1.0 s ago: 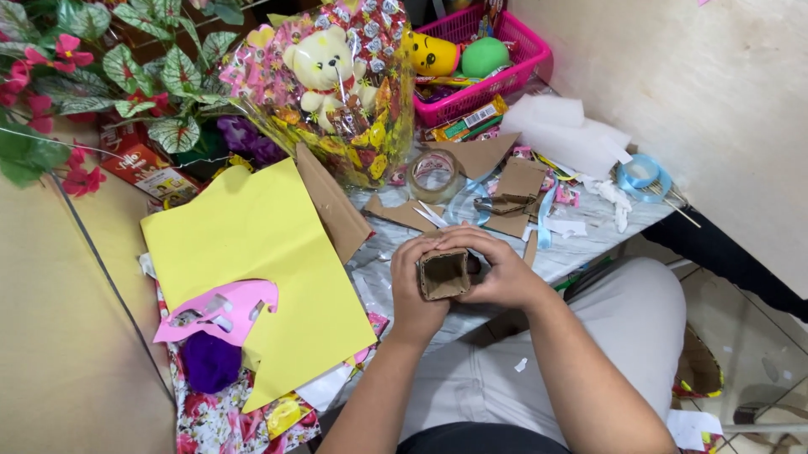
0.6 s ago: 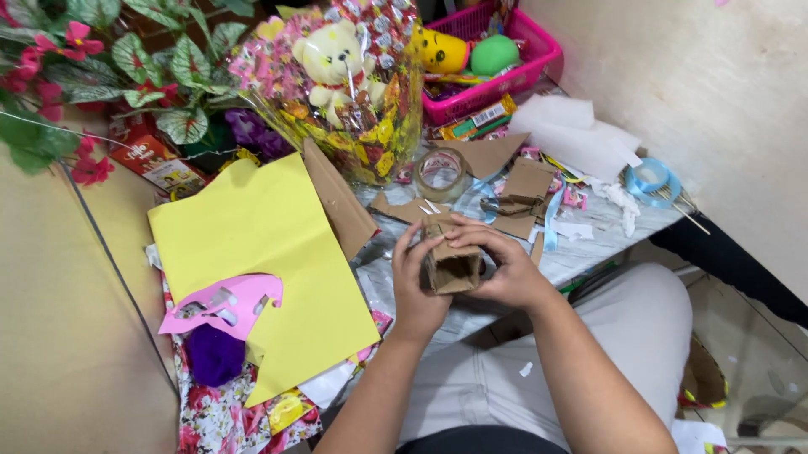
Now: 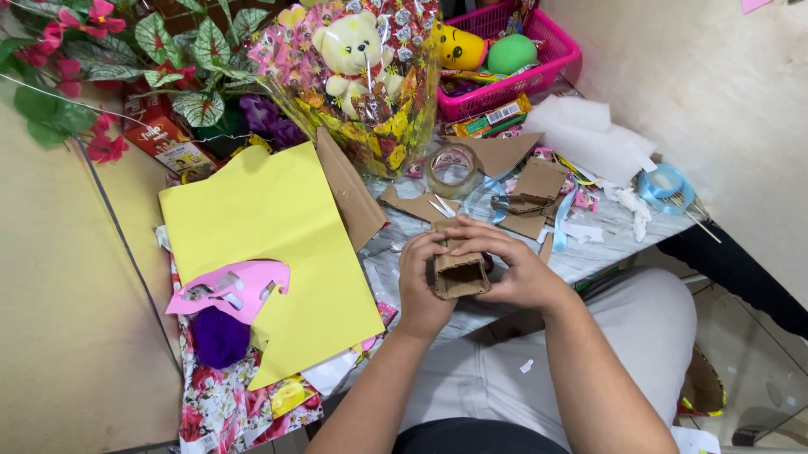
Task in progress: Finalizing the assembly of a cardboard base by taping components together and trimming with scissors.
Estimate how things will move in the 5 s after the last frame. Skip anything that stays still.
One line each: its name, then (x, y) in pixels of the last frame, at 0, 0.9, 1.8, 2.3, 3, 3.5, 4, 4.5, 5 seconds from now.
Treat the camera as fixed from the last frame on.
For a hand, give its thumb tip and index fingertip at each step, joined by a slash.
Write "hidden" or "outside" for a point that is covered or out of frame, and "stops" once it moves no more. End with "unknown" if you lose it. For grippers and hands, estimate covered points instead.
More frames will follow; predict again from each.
small square cardboard tube: (460, 267) (456, 254) (462, 258) (458, 251) (466, 239) (464, 240) (464, 238) (453, 240) (432, 232)
left hand: (469, 265)/(444, 257) (467, 274)/(442, 227) (462, 273)/(457, 240) (465, 275)/(436, 218) (462, 264)/(435, 238) (456, 259)/(440, 244) (456, 260)/(428, 235) (455, 261)/(426, 229) (409, 236)/(396, 221)
right hand: (457, 293)/(451, 253) (463, 277)/(453, 218) (458, 278)/(464, 235) (458, 278)/(459, 223) (457, 261)/(472, 215) (451, 261)/(470, 215) (453, 259)/(475, 214) (440, 273)/(471, 215) (456, 247)/(458, 218)

